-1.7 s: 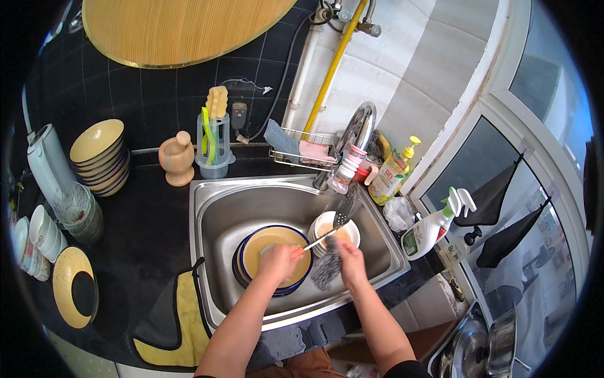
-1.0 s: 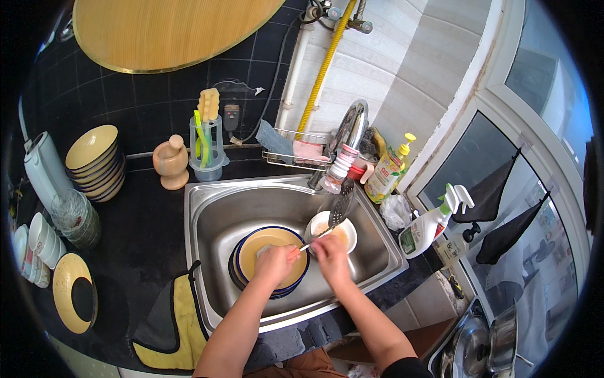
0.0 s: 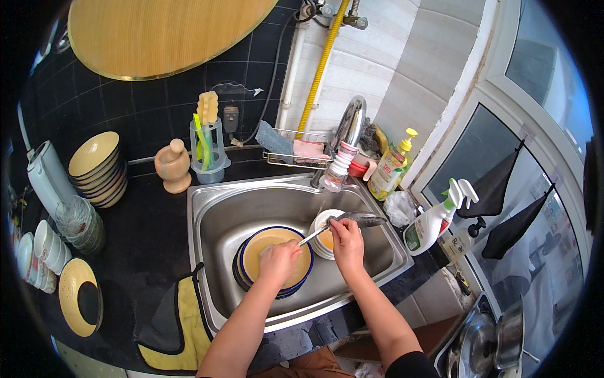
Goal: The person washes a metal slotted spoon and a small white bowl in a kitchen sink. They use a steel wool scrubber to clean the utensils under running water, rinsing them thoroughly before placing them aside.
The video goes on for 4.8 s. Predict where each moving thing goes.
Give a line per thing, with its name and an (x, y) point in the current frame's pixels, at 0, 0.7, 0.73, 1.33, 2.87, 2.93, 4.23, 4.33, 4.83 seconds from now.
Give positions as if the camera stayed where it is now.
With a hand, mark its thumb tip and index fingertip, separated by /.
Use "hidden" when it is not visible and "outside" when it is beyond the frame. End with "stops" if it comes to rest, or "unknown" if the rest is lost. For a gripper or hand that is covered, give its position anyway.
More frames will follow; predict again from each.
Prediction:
metal slotted spoon with orange handle: (330, 224) (328, 221) (328, 221) (328, 221) (324, 218) stops
steel wool scrubber: (332, 223) (311, 234) (314, 231) (309, 232) (301, 234) (303, 231) (309, 228) (314, 224) (322, 215)
right hand: (334, 228)/(334, 222) (317, 238)/(313, 230) (315, 241)/(311, 233) (311, 243)/(307, 236) (318, 233)/(314, 226) (318, 235)/(313, 226) (317, 229)/(315, 224) (319, 228)/(316, 223) (324, 224)/(324, 215)

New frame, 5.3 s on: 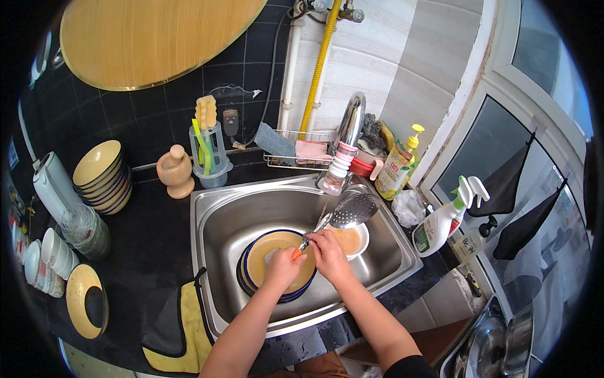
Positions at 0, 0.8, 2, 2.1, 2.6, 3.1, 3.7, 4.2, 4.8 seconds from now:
metal slotted spoon with orange handle: (327, 219) (326, 221) (325, 227) (326, 225) (327, 234) (326, 232) (316, 238) (286, 231) (289, 237)
steel wool scrubber: (309, 238) (307, 239) (321, 274) (325, 269) (321, 281) (331, 273) (321, 264) (352, 236) (335, 246)
left hand: (308, 255)/(300, 258) (304, 253)/(296, 255) (305, 263)/(305, 262) (305, 263)/(304, 263) (297, 257)/(305, 266) (301, 246)/(307, 267) (294, 256)/(295, 268) (255, 262)/(258, 276) (251, 272)/(255, 282)
right hand: (320, 237)/(318, 229) (314, 250)/(307, 241) (309, 254)/(307, 251) (312, 250)/(312, 247) (309, 261)/(309, 257) (318, 247)/(317, 245) (318, 244)/(317, 240) (345, 224)/(348, 220) (334, 222)/(334, 217)

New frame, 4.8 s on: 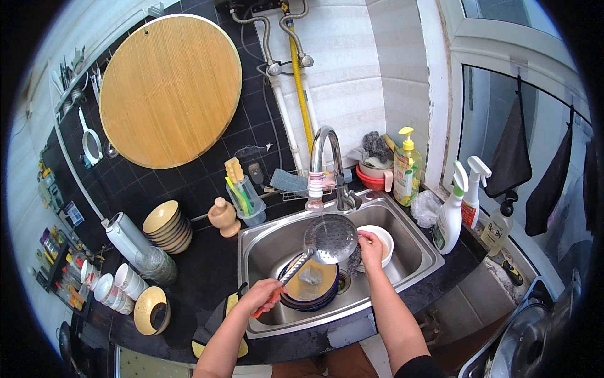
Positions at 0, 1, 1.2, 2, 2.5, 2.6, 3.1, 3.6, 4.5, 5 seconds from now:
metal slotted spoon with orange handle: (310, 253) (301, 251) (309, 248) (315, 251) (328, 245) (329, 246) (328, 243) (331, 244) (331, 249) (335, 249)
steel wool scrubber: (355, 257) (352, 255) (358, 250) (367, 241) (343, 246) stops
left hand: (280, 283)/(285, 291) (280, 282)/(276, 282) (282, 284)/(272, 277) (286, 284)/(277, 276) (305, 279)/(296, 274) stops
right hand: (358, 237)/(358, 233) (357, 237)/(356, 233) (364, 236)/(365, 232) (372, 235)/(378, 230) (359, 206)/(368, 195) (358, 198)/(365, 190) (355, 194)/(360, 196) (354, 196)/(359, 198) (327, 240)/(334, 217) (336, 223)/(337, 220)

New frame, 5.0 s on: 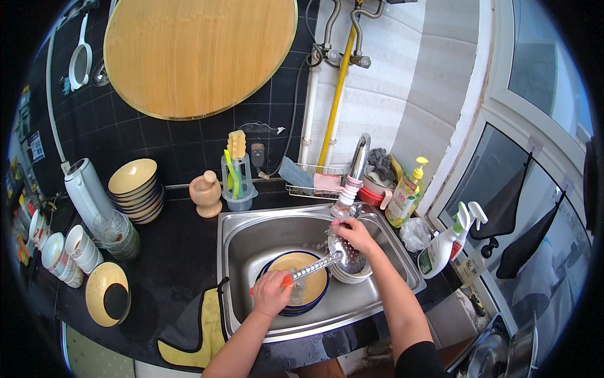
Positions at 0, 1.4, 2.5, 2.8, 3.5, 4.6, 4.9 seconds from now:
metal slotted spoon with orange handle: (333, 257) (324, 259) (308, 261) (298, 261) (296, 260) (305, 249) (303, 243)
left hand: (294, 283)/(288, 276) (289, 284)/(283, 275) (339, 226)/(329, 226) (312, 215)/(314, 224) (340, 236)/(329, 227) (310, 261)/(305, 229) (302, 247)/(303, 230)
right hand: (333, 229)/(333, 226) (353, 236)/(349, 238) (352, 235)/(342, 236) (336, 237)/(332, 236) (342, 237)/(331, 235) (353, 236)/(341, 233) (347, 235)/(340, 234)

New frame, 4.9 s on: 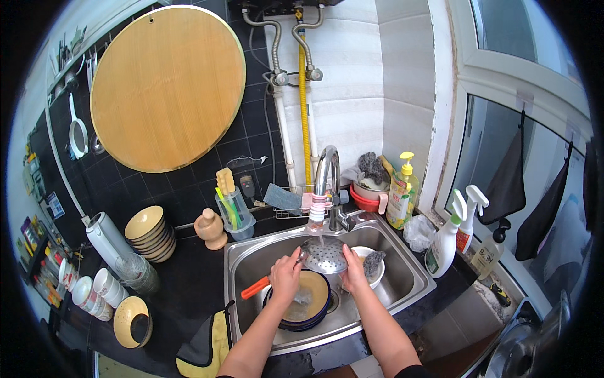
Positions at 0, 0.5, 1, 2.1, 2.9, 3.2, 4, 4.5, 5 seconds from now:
metal slotted spoon with orange handle: (302, 261) (309, 255) (310, 254) (321, 260) (306, 254) (310, 257) (315, 260) (364, 245) (380, 246)
left hand: (301, 265)/(299, 249) (308, 263)/(304, 249) (306, 262)/(301, 247) (318, 270)/(312, 253) (306, 262)/(297, 250) (306, 267)/(299, 251) (309, 266)/(308, 253) (321, 252)/(307, 243) (303, 253)/(310, 250)
right hand: (346, 246)/(340, 247) (317, 258)/(358, 236) (326, 251)/(350, 236) (326, 254)/(345, 245) (336, 239)/(343, 228) (351, 232)/(345, 231) (355, 244)/(349, 245) (409, 243)/(397, 242) (422, 247)/(413, 246)

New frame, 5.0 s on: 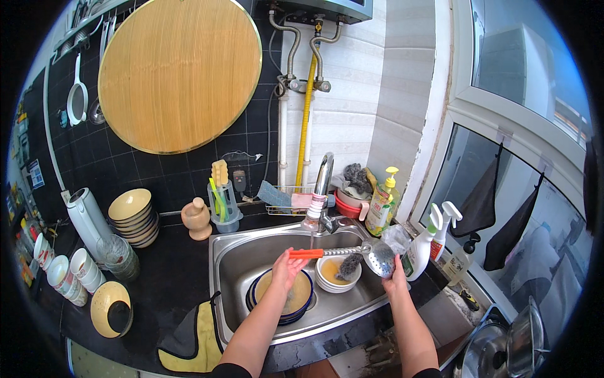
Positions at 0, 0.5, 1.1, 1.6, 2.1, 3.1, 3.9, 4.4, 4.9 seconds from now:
metal slotted spoon with orange handle: (359, 249) (340, 250) (312, 250) (302, 264) (287, 268) (285, 275) (297, 279) (296, 278) (292, 278)
left hand: (286, 251)/(292, 248) (294, 248)/(299, 247) (268, 247)/(271, 242) (256, 250)/(262, 243) (252, 254)/(258, 245) (290, 279)/(288, 266) (303, 282)/(305, 274) stops
right hand: (397, 253)/(389, 252) (379, 254)/(369, 253) (333, 262)/(339, 255) (336, 251)/(321, 256) (330, 268)/(327, 258) (319, 265)/(321, 271) (308, 280)/(307, 264) (309, 282)/(302, 269) (303, 282)/(304, 264)

